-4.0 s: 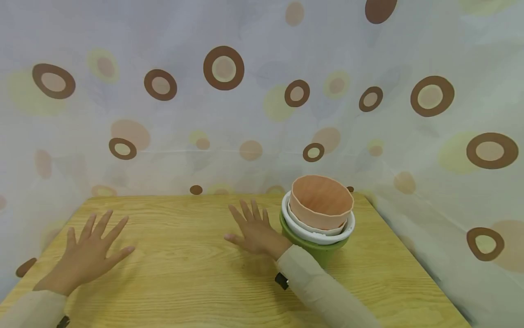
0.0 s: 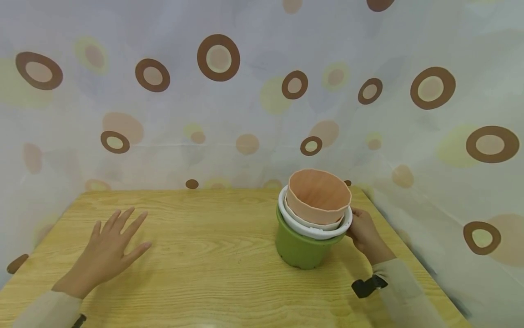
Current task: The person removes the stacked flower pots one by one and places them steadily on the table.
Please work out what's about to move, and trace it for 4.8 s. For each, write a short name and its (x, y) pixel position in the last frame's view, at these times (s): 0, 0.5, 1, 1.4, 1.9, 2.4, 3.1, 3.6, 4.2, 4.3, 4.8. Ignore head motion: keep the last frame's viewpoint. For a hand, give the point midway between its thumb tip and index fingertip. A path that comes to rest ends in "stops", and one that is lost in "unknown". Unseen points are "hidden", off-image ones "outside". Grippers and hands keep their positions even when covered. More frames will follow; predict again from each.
left hand: (160, 225) (163, 224) (167, 223) (178, 223) (207, 214) (235, 204) (276, 196) (309, 199) (319, 214) (318, 215) (315, 217)

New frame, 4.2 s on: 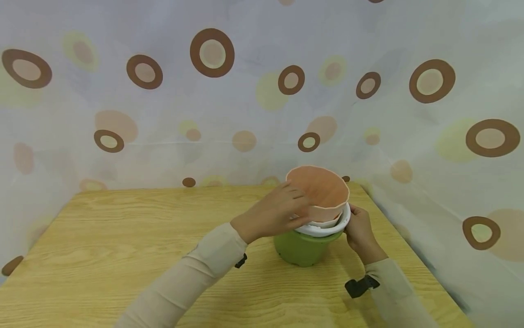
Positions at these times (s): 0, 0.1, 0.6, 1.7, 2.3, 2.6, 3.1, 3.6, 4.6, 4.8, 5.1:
peach plastic flower pot: (317, 195) (317, 195) (317, 195) (316, 196) (316, 196) (316, 196) (317, 194) (318, 190) (323, 181) (324, 179) (321, 175)
left hand: (317, 212) (315, 213) (312, 215) (313, 218) (309, 208) (312, 210) (313, 209) (313, 205) (320, 197) (319, 195) (316, 194)

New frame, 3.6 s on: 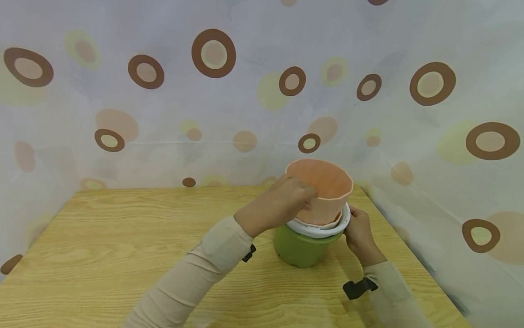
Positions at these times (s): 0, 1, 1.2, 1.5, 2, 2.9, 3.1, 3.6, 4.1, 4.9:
peach plastic flower pot: (318, 191) (323, 182) (324, 180) (321, 177) (308, 170) (260, 178) (249, 181) (244, 197) (245, 214) (245, 225)
left hand: (314, 207) (320, 199) (320, 197) (317, 195) (303, 190) (259, 201) (249, 205) (243, 216) (244, 229) (244, 240)

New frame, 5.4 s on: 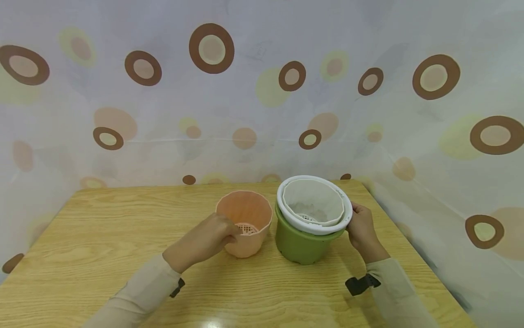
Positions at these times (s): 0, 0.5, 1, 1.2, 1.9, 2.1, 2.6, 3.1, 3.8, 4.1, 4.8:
left hand: (244, 239) (243, 240) (243, 239) (243, 239) (237, 215) (241, 208) (264, 205) (294, 205) (318, 215) (319, 219) (313, 225)

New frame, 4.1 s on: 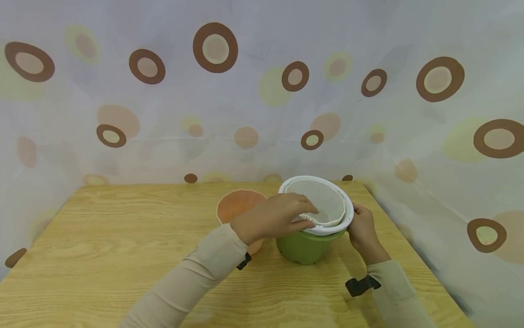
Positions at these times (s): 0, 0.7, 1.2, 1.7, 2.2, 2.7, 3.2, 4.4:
left hand: (320, 219) (314, 225) (312, 228) (313, 227) (311, 227) (315, 224) stops

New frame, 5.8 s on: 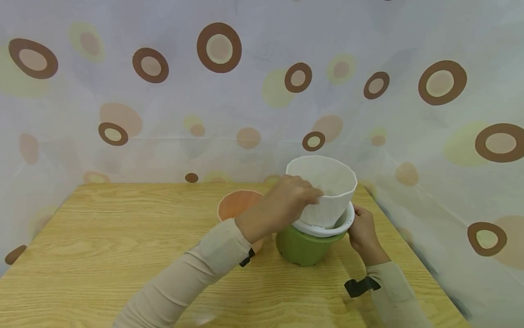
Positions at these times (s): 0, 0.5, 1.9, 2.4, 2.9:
cream white faceted flower pot: (321, 191) (320, 183) (242, 161) (201, 164) (178, 178)
left hand: (324, 199) (321, 190) (248, 171) (207, 177) (185, 191)

